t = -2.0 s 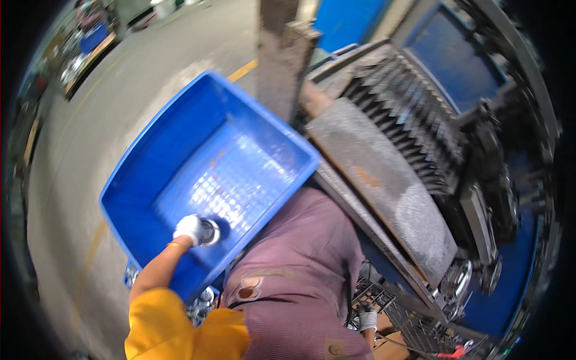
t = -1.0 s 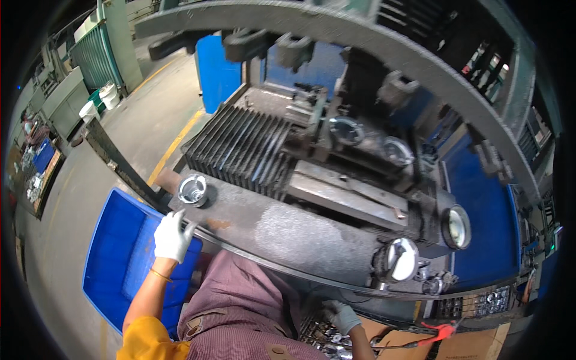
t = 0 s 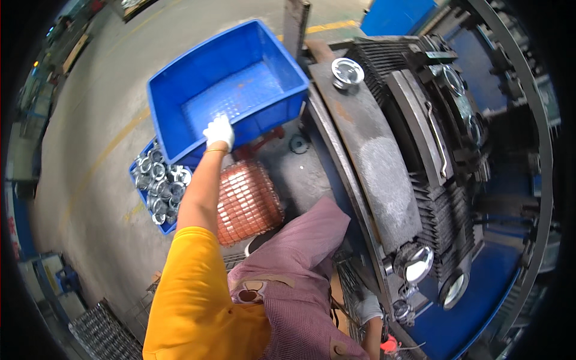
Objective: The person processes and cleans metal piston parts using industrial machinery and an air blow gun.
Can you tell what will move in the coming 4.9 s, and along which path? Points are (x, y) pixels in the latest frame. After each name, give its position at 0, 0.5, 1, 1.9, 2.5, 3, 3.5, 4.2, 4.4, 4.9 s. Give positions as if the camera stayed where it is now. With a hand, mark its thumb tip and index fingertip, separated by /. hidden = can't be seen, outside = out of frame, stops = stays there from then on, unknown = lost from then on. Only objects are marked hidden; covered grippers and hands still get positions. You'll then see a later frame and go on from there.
empty blue plastic bin: (229, 94) (224, 94) (163, 105) (109, 223) (129, 226) stops
blue bin full of metal parts: (162, 187) (162, 187) (162, 187) (162, 187) (162, 187) (162, 187) (169, 173) (160, 177) (140, 178) (123, 163)
left hand: (232, 128)/(223, 121) (231, 125)/(232, 125) (127, 95)/(123, 78) (106, 227)/(103, 226) (176, 261)/(176, 259) (133, 199)/(134, 199) (152, 146)/(153, 151) (132, 161)/(138, 163) (110, 173)/(115, 173) (93, 169)/(102, 167)
right hand: (352, 295)/(356, 288) (338, 298)/(339, 290) (309, 309)/(308, 307) (263, 268)/(270, 265) (225, 238)/(230, 237) (221, 226)/(228, 229) (208, 237)/(214, 231) (198, 212)/(202, 207) (195, 201)/(195, 198) (168, 143)/(167, 142)

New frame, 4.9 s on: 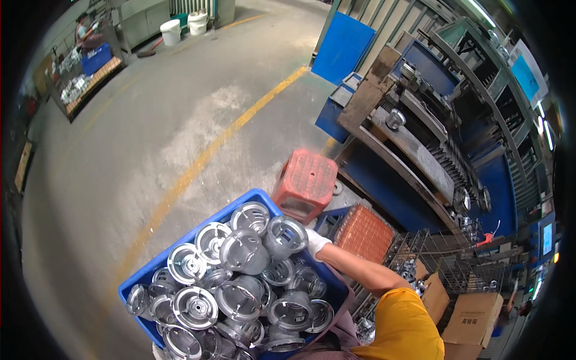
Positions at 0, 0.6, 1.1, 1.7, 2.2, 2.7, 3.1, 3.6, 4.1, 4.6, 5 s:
blue bin full of metal parts: (236, 286) (285, 200) (300, 187) (302, 184) (291, 184) (292, 177) (295, 164) (309, 157) (309, 157) (309, 157) hidden
printed flat cardboard sheet: (434, 295) (434, 295) (434, 295) (434, 295) (434, 295) (434, 295) (434, 295) (434, 295) (434, 295) (434, 295) (426, 320)
left hand: (154, 319)/(164, 311) (222, 257)/(236, 251) (246, 243)/(260, 238) (229, 148)/(235, 166) (243, 136)/(248, 152) (242, 143)/(239, 145) (260, 143)/(254, 146) (271, 159)/(265, 162) (311, 200)/(305, 203) (335, 215)/(331, 219) (339, 224)/(338, 226)
right hand: (287, 232)/(278, 234) (323, 135)/(320, 137) (327, 123)/(326, 127) (365, 189)/(361, 195) (351, 186)/(354, 189) (355, 170)/(356, 174) (357, 168)/(362, 176) (307, 342)/(301, 347) (387, 311)/(384, 322) (365, 341)/(361, 345) (379, 352)/(375, 349)

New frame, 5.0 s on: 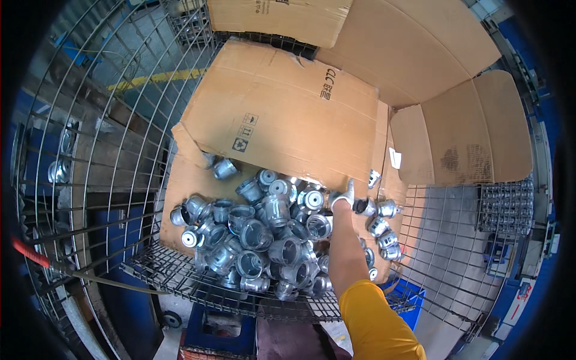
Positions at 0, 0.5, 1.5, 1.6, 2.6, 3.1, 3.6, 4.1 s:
printed flat cardboard sheet: (281, 115) (424, 176) (510, 119) (506, 119) hidden (494, 325) (433, 264) (433, 264)
plain folded cardboard sheet: (432, 85) (432, 85) (432, 85) (432, 85) (432, 85) (432, 85) (432, 85) (514, 130)
left hand: (207, 341)/(212, 347) (203, 331)/(206, 340) (230, 325)/(230, 330) (228, 327)/(230, 331) (238, 297)/(232, 291) (375, 244)/(359, 233) (503, 154)/(499, 129) unknown
right hand: (350, 179)/(343, 179) (477, 245)/(465, 233) (516, 159)/(508, 147) (511, 155)/(503, 143) unknown

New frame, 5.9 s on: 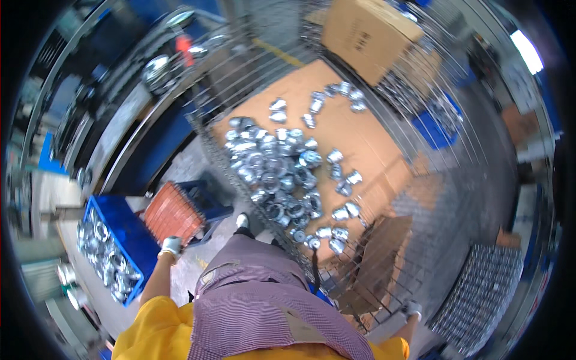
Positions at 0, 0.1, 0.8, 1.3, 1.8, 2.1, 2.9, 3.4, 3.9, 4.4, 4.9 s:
shiny metal piston cup: (84, 177) (84, 177) (84, 177) (84, 177) (84, 177) (84, 177) (92, 169) (92, 168) (86, 171) stops
left hand: (184, 238)/(184, 241) (198, 239)/(199, 243) (182, 233)/(186, 239) (177, 228)/(180, 233) (122, 180)/(120, 180) (101, 183)/(91, 177) (102, 173)/(93, 167) (98, 168)/(92, 167) (72, 142)/(68, 139) (72, 155)/(67, 151) (65, 145)/(62, 143)
right hand: (406, 302)/(403, 302) (440, 298)/(442, 298) (412, 140)/(416, 138) (337, 81)/(340, 77) (211, 66)/(214, 58) (131, 102)/(127, 99) (131, 130)/(129, 127) (95, 120)/(91, 117) (98, 117)/(96, 115) (85, 121)/(81, 116) (91, 120)/(87, 118)

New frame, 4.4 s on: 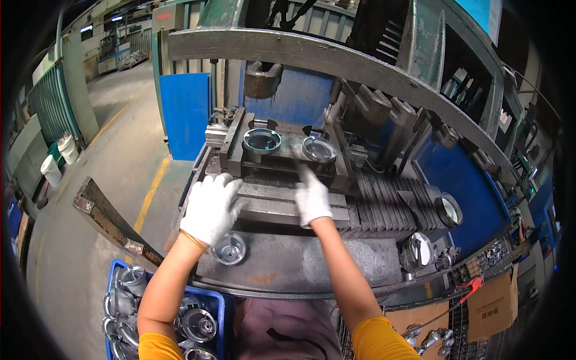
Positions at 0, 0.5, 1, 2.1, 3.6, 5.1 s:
offset metal wrench: (301, 166) (291, 197) (298, 201) stops
shiny metal piston cup: (262, 141) (262, 141) (250, 133) (331, 254) (220, 296) hidden
shiny metal piston cup: (319, 150) (319, 150) (331, 145) (380, 257) (256, 288) (218, 309)
small dark scraper sheet: (407, 199) (407, 199) (407, 199) (407, 199) (400, 253) (319, 270)
left hand: (240, 203)/(238, 183) (237, 158)/(233, 145) (236, 144)/(238, 142) (331, 260)/(321, 254) (229, 304)/(239, 293) (203, 325)/(206, 313)
right hand: (302, 183)/(301, 164) (319, 206)/(316, 193) (337, 158)/(338, 155) (380, 264)/(381, 259) (403, 237)/(403, 233) (319, 269)/(321, 261)

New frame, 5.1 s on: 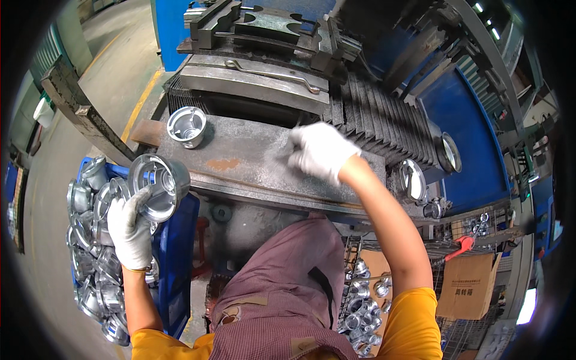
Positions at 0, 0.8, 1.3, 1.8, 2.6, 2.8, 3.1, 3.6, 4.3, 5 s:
shiny metal piston cup: hidden hidden hidden (185, 148) (247, 131) (247, 137) stops
shiny metal piston cup: (158, 186) (166, 186) (172, 189) (241, 156) (289, 149) stops
small dark scraper sheet: (290, 162) (329, 155) (347, 155) (408, 124) (403, 121) (403, 121) (403, 121) hidden hidden hidden
left hand: (145, 212)/(146, 192) (147, 215)/(154, 196) (154, 213)/(161, 197) (209, 175)/(226, 162) (256, 167)/(265, 134) (268, 201)/(276, 179) (247, 205)/(249, 185) (195, 226)/(190, 207) (84, 203)/(82, 199) (178, 158)/(183, 124)
right hand: (290, 157)/(294, 151) (334, 149)/(339, 146) (373, 164)/(376, 155) (400, 136)/(410, 125) (335, 214)/(340, 210) (317, 262)/(323, 261) (350, 261)/(352, 264) (340, 250)/(346, 251) (116, 213)/(109, 206) (275, 190)/(271, 177)

